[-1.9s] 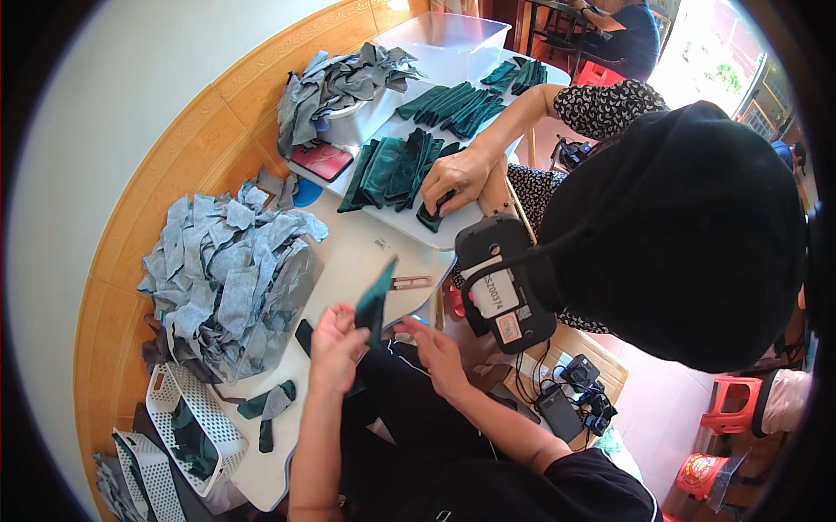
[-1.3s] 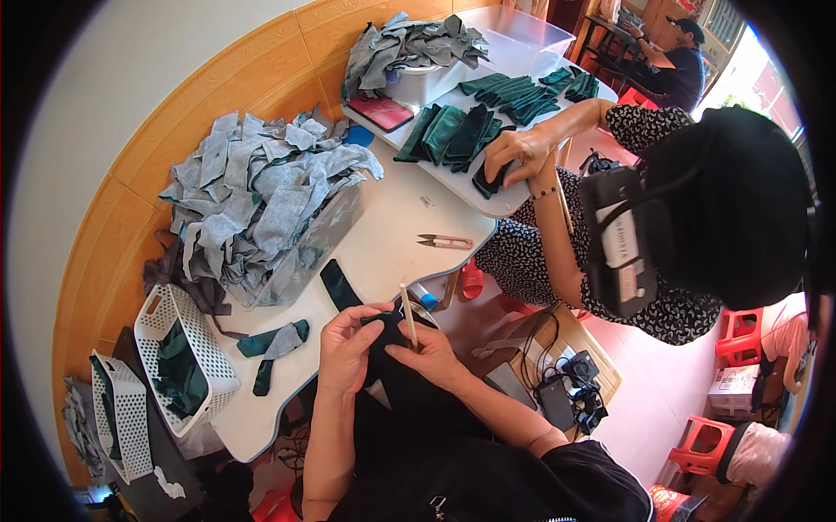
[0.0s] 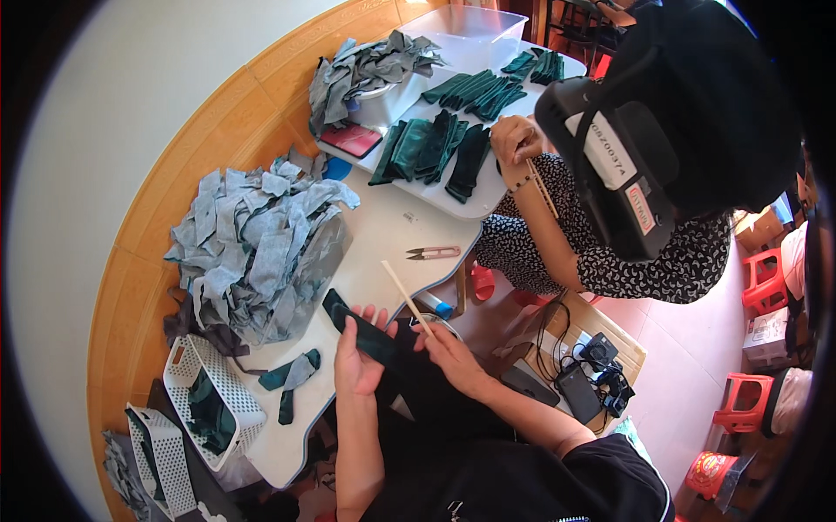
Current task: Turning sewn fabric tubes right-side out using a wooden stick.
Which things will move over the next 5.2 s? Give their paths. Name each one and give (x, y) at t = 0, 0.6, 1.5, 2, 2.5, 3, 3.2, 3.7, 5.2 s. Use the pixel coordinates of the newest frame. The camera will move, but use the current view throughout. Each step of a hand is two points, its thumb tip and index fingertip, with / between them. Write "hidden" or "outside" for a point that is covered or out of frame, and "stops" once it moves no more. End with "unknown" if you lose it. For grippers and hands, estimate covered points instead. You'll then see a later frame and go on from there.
wooden stick: (408, 299) (399, 350) (405, 366) (414, 377) (409, 385) (413, 387) (413, 376) (411, 376) (396, 303)
dark green fabric tube: (375, 342) (367, 350) (376, 357) (385, 364) (381, 366) (387, 367) (382, 358) (386, 358) (374, 334)
left hand: (349, 320)/(358, 311) (321, 328)/(329, 313) (339, 335)/(348, 313) (358, 337)/(361, 322) (345, 338)/(350, 323) (364, 340)/(372, 330) (357, 331)/(366, 321) (362, 327)/(371, 320) (355, 307)/(357, 296)
right hand: (422, 346)/(415, 334) (447, 368)/(438, 357) (425, 377)/(413, 376) (427, 387)/(413, 391) (421, 394)/(410, 404) (423, 394)/(410, 399) (423, 385)/(411, 391) (423, 388)/(411, 395) (408, 348)/(399, 319)

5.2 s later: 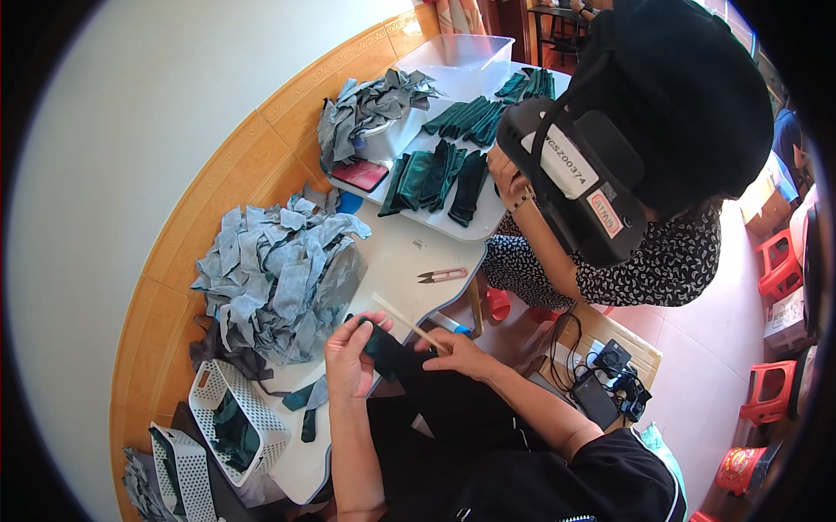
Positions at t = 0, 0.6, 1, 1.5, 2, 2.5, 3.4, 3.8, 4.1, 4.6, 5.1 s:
wooden stick: (409, 324) (443, 285) (458, 280) (451, 265) (460, 292) (467, 358) (478, 346) (479, 346) (487, 336) (480, 245) (391, 311)
dark green fabric tube: (389, 352) (412, 336) (415, 336) (397, 321) (402, 332) (406, 198) (419, 152) stops
dark green fabric tube: hidden hidden hidden hidden hidden hidden (468, 182) (464, 182) (455, 193) (456, 313) (357, 369)
left hand: (370, 327)/(371, 317) (340, 330)/(356, 324) (366, 336)/(363, 328) (351, 336)/(356, 334) (358, 329)/(357, 321) (376, 163)/(375, 156) (454, 205)/(448, 204) (461, 196)/(457, 196) (441, 202)/(441, 200) (416, 310)/(427, 302) (345, 359)/(342, 353)
right hand: (422, 365)/(413, 339) (445, 336)/(444, 330) (446, 329)/(446, 326) (435, 303)/(434, 307) (452, 325)/(449, 333) (471, 388)/(463, 390) (477, 378)/(467, 380) (478, 378)/(468, 380) (482, 356)/(470, 355) (458, 299)/(441, 294) (393, 360)/(385, 334)

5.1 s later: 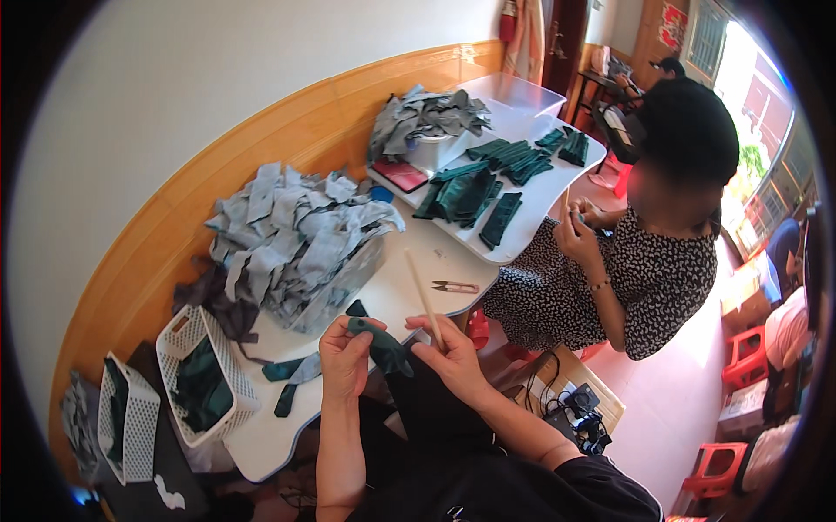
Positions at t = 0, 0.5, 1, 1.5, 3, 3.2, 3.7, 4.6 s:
wooden stick: (425, 300) (350, 309) (404, 321) (416, 324) (412, 359) (414, 365) (407, 380) (398, 380)
dark green fabric tube: (381, 346) (357, 391) (365, 329) (385, 330) (378, 334) (380, 334) (382, 363) (365, 361)
left hand: (369, 335)/(366, 328) (359, 377)/(356, 366) (361, 310)/(364, 303) (379, 304)/(381, 297) (372, 318)/(363, 285) (378, 321)/(370, 289) (362, 331)/(377, 314) (346, 323)/(353, 314)
right hand: (414, 346)/(412, 320) (356, 358)/(355, 346) (431, 364)/(424, 347) (446, 366)/(444, 351) (447, 396)/(438, 382) (446, 396)/(436, 385) (421, 393)/(407, 392) (409, 393)/(395, 393)

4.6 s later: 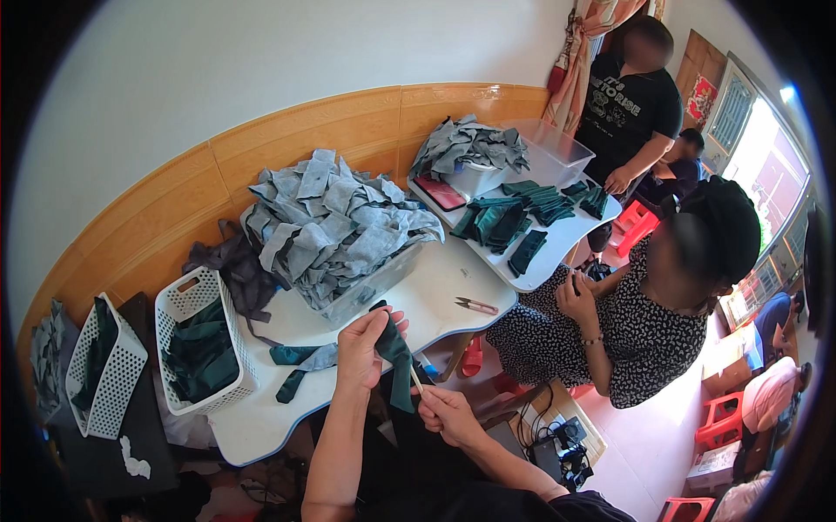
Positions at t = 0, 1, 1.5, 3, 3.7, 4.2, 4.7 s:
wooden stick: (417, 381) (424, 387) (431, 369) (454, 374) (473, 324) (490, 317) (496, 332)
dark green fabric tube: (395, 355) (415, 358) (438, 333) (474, 325) (457, 304) (460, 327) (455, 330)
left hand: (382, 315)/(389, 308) (396, 316)/(406, 322) (392, 293)/(418, 293) (452, 300)/(457, 305) (397, 280)/(400, 278) (381, 314)/(380, 314) (409, 307)/(405, 300)
right hand: (425, 395)/(411, 394) (435, 395)/(418, 398) (441, 383)/(423, 381) (459, 377)/(445, 377) (459, 359)/(456, 344) (462, 341)/(462, 333) (472, 345)/(470, 344)

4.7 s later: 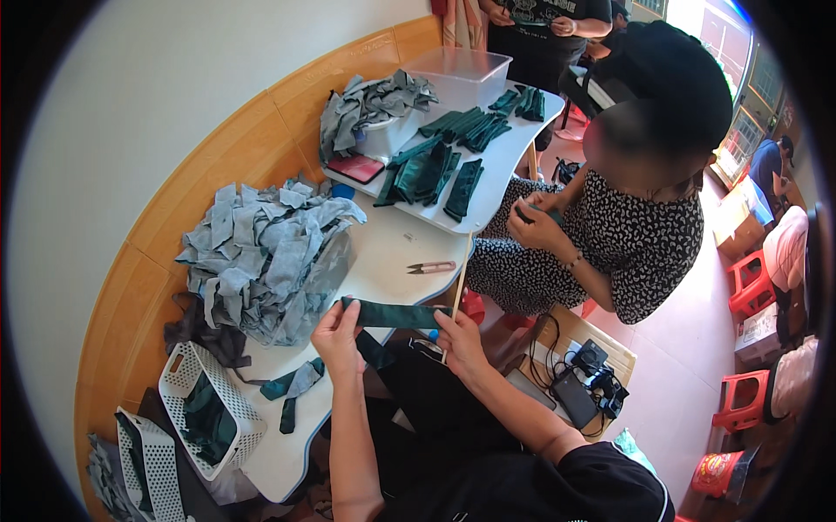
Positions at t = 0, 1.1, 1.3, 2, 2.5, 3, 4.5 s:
wooden stick: (458, 290) (478, 302) (484, 297) (405, 320) (413, 355) (438, 365) (387, 352)
dark green fabric tube: (396, 315) (428, 300) (431, 295) (545, 176) (545, 176) (545, 176) hidden
dark green fabric tube: (371, 350) (371, 350) (371, 350) (371, 350) (384, 372) (398, 385) (341, 333)
left hand: (353, 304)/(348, 297) (368, 267)/(370, 267) (365, 268)/(370, 270) (364, 376)/(366, 372) (365, 363)/(383, 355) (369, 361)/(373, 351) (317, 306)/(326, 300)
right hand: (437, 313)/(435, 312) (453, 312)/(460, 316) (457, 307)/(462, 307) (403, 355)/(402, 357) (421, 397)/(424, 392) (443, 403)/(443, 397) (429, 373)/(421, 361)

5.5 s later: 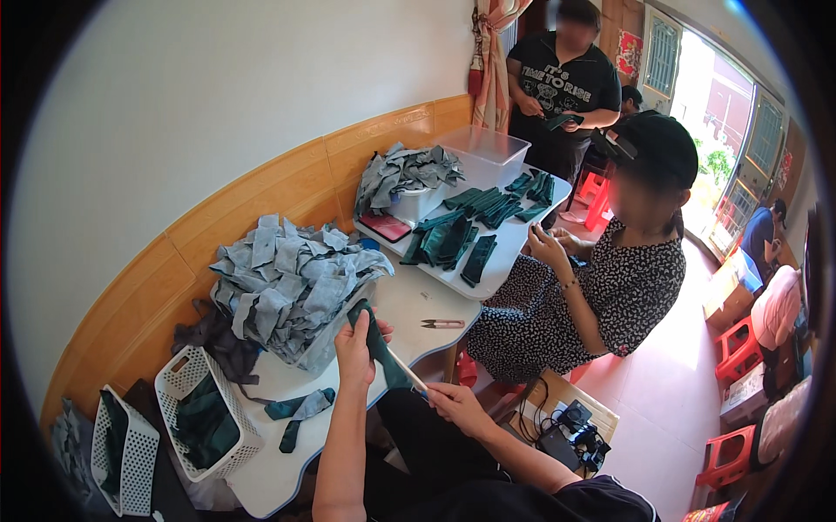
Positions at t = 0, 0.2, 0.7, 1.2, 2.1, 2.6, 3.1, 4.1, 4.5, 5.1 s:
wooden stick: (408, 372) (403, 378) (384, 384) (393, 382) (391, 396) (387, 399) (384, 405) (380, 410) (379, 403) (382, 403)
dark green fabric tube: (378, 345) (376, 344) (361, 346) (374, 343) (374, 364) (363, 368) (363, 376) (355, 382) (351, 372) (358, 375)
left hand: (363, 312)/(373, 312) (364, 321)/(374, 323) (350, 321)/(351, 322) (353, 312)/(365, 319) (364, 341)/(369, 339) (351, 339)/(353, 331) (349, 353)/(354, 347) (344, 359)/(350, 356) (325, 342)/(337, 338) (340, 348)/(348, 343)
right hand: (430, 394)/(420, 390) (414, 388)/(399, 385) (390, 386)/(376, 384) (399, 381)/(384, 381) (399, 400)/(386, 402) (397, 404)/(381, 407) (395, 412)/(380, 416) (391, 418)/(375, 422) (389, 410)/(375, 415) (391, 410)/(376, 413)

